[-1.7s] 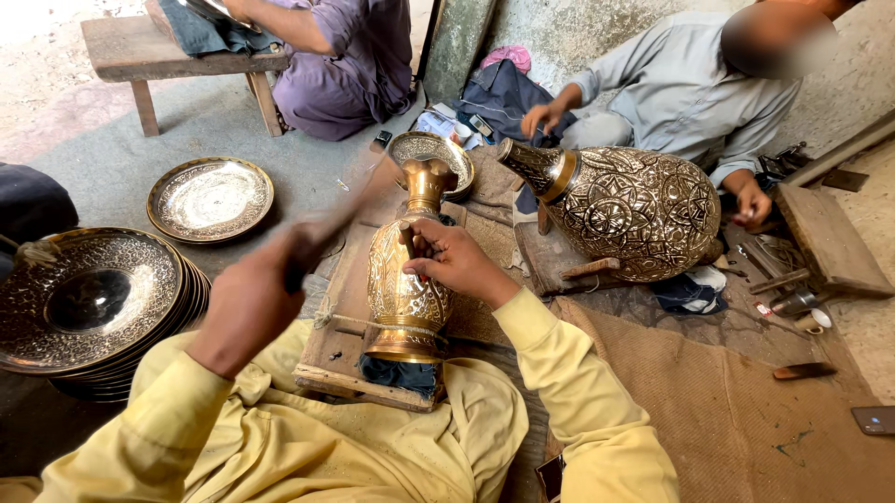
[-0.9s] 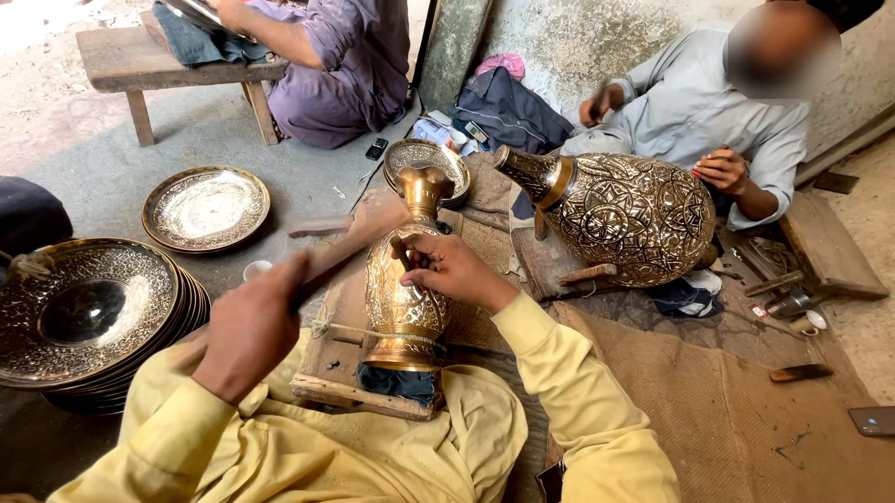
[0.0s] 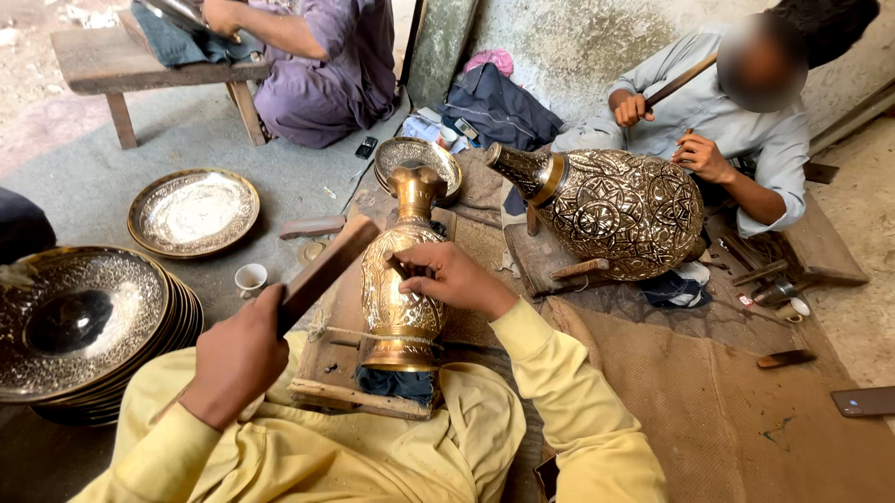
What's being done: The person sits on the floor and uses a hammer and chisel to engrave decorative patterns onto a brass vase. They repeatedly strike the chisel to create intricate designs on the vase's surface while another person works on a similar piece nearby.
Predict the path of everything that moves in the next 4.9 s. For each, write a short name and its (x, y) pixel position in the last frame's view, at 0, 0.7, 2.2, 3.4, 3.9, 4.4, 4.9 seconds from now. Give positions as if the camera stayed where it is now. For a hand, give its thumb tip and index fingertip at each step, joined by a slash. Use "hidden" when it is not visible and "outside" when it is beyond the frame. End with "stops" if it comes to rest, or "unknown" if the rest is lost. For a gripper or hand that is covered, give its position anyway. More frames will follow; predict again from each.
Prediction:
flat wooden mallet stick: (287, 307) (318, 278) (413, 191) (418, 201) (430, 207) (428, 218) (452, 240)
small metal chisel: (403, 270) (451, 269) (458, 277) (462, 290) (464, 295) (468, 300) (468, 301)
left hand: (277, 333)/(280, 294) (301, 294)/(324, 251) (416, 197)/(425, 193) (429, 218)/(426, 220) (440, 223)/(434, 225) (441, 228)/(440, 220) (446, 248)/(449, 230)
right hand: (403, 291)/(393, 267) (435, 281)/(447, 254) (437, 280)/(452, 274) (439, 290)/(457, 288) (441, 291)/(460, 290) (445, 295)/(462, 295) (447, 298)/(460, 301)

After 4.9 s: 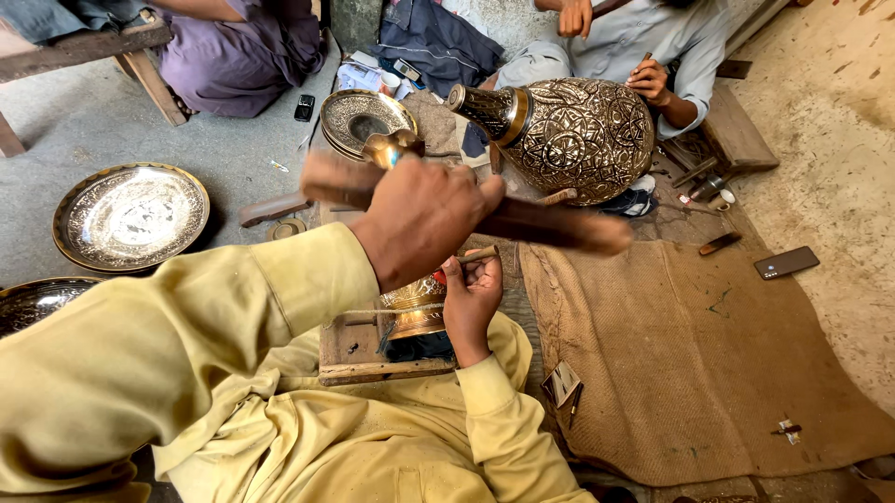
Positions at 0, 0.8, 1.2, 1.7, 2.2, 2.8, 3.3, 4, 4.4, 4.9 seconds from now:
flat wooden mallet stick: (464, 207) (413, 213) (455, 225) (457, 229) (446, 233) (397, 229) (324, 269) (340, 256) (407, 243) (444, 236)
small metal chisel: (470, 257) (470, 261) (472, 265) (473, 266) (472, 269) (484, 267) (495, 265) (452, 264) (458, 266) (466, 268)
left hand: (460, 215)/(460, 197) (446, 224)/(443, 205) (446, 227)/(453, 203) (440, 241)/(452, 206) (436, 243)/(448, 209) (418, 246)/(440, 205) (321, 299)/(326, 242) (321, 297)/(330, 228) (390, 251)/(441, 197) (425, 245)/(456, 201)
right hand: (449, 258)/(462, 259) (450, 259)/(461, 259) (450, 263)/(463, 262) (451, 264)/(463, 263) (449, 267)/(461, 263) (444, 269)/(457, 263) (473, 266)/(488, 255) (432, 270)/(447, 260) (444, 267)/(461, 248) (448, 267)/(460, 258)

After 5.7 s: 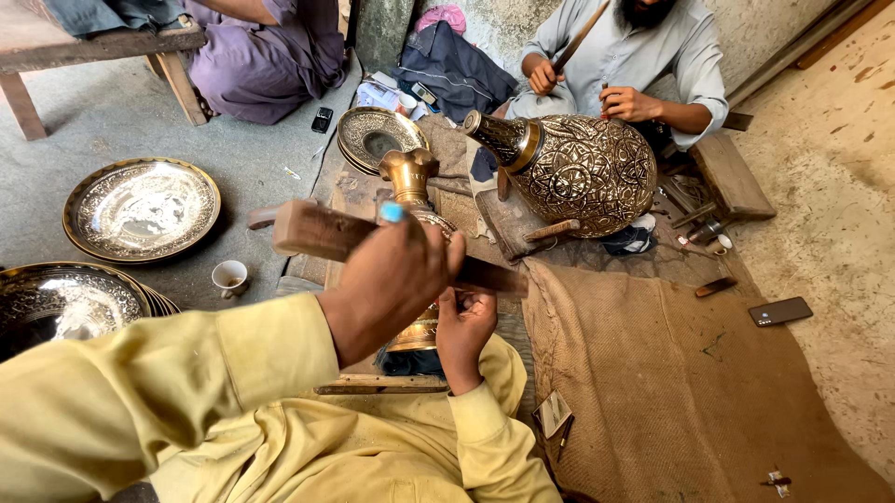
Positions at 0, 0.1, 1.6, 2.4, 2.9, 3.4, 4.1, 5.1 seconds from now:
flat wooden mallet stick: (406, 256) (444, 264) (346, 244) (387, 227) (408, 218) (423, 229) (420, 252) (413, 271)
small metal chisel: hidden hidden (445, 280) (448, 275) (452, 278) (455, 282) (460, 290) hidden
left hand: (431, 269)/(467, 226) (434, 271)/(473, 230) (358, 243)/(395, 204) (369, 236)/(403, 191) (374, 244)/(410, 197) (381, 245)/(420, 202) (382, 257)/(434, 211) (383, 272)/(427, 232)
right hand: (445, 285)/(460, 274) (444, 287)/(465, 272) (429, 278)/(438, 276) (432, 282)/(442, 273) (432, 285)/(445, 279) (437, 286)/(448, 283) stops

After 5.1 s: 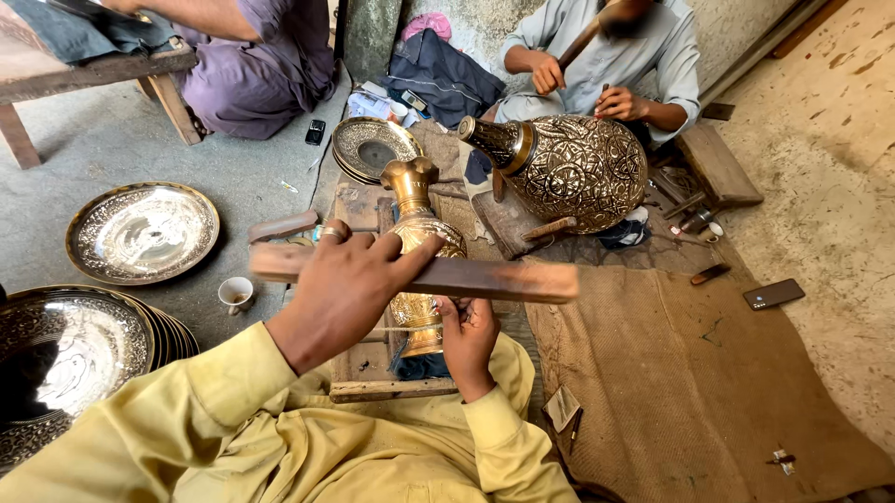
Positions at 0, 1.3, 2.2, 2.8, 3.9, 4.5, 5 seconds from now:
flat wooden mallet stick: (415, 274) (413, 291) (383, 298) (327, 290) (432, 154) (394, 177) (388, 185)
small metal chisel: hidden hidden hidden (502, 262) (454, 223) (445, 226) (443, 224)
left hand: (386, 277)/(427, 235) (387, 295)/(429, 253) (373, 302)/(408, 267) (360, 326)/(345, 309) (407, 170)/(434, 132) (412, 174)/(424, 158) (395, 175)/(406, 164)
right hand: (442, 297)/(449, 290) (449, 309)/(454, 300) (440, 313)/(443, 305) (484, 260)/(497, 250) (433, 225)/(446, 225) (427, 226)/(441, 222) (424, 227)/(438, 224)

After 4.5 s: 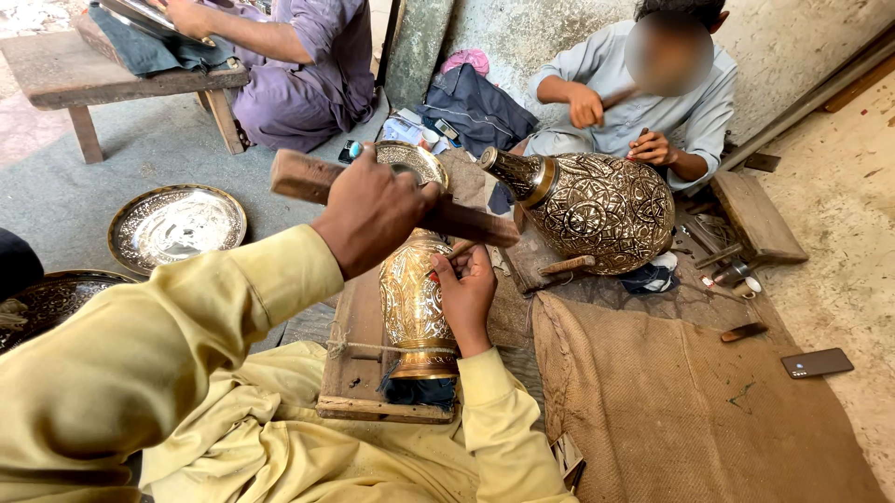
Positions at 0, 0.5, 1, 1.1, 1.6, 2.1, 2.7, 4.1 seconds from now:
flat wooden mallet stick: (399, 204) (392, 211) (389, 208) (397, 195) (388, 196) (358, 205) (374, 182) (357, 230)
small metal chisel: (453, 256) (451, 254) (449, 253) (449, 251) (446, 249) (440, 251) stops
left hand: (416, 202)/(432, 186) (400, 202)/(412, 191) (395, 200)/(406, 193) (393, 203)/(406, 192) (380, 201)/(397, 188) (364, 204)/(374, 199) (351, 213)/(374, 167) (353, 230)/(369, 207)
right hand: (434, 255)/(449, 252) (431, 255)/(446, 253) (429, 255)/(443, 253) (428, 256)/(442, 254) (425, 256)/(439, 256) (420, 257)/(433, 254) stops

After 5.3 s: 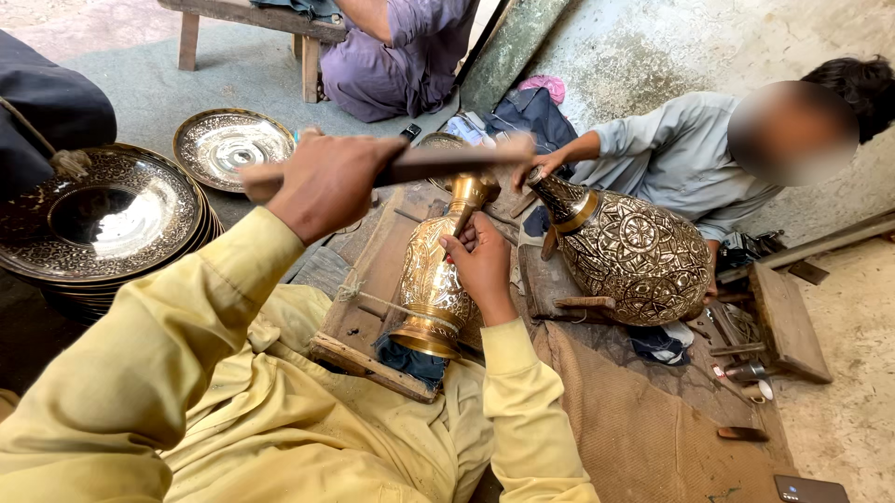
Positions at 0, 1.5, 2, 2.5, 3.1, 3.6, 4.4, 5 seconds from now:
flat wooden mallet stick: (387, 165) (350, 200) (375, 168) (375, 175) (380, 158) (378, 156) (375, 164) (373, 184)
left hand: (374, 176)/(393, 161) (339, 221)/(355, 181) (359, 185)/(384, 153) (364, 190)/(390, 157) (365, 193)/(384, 158) stops
right hand: (442, 236)/(454, 236) (441, 240)/(455, 216) (437, 238)/(450, 218) (436, 240)/(447, 217) (434, 241)/(445, 221) (433, 242)/(443, 216) (432, 245)/(442, 227) (432, 248)/(442, 226)

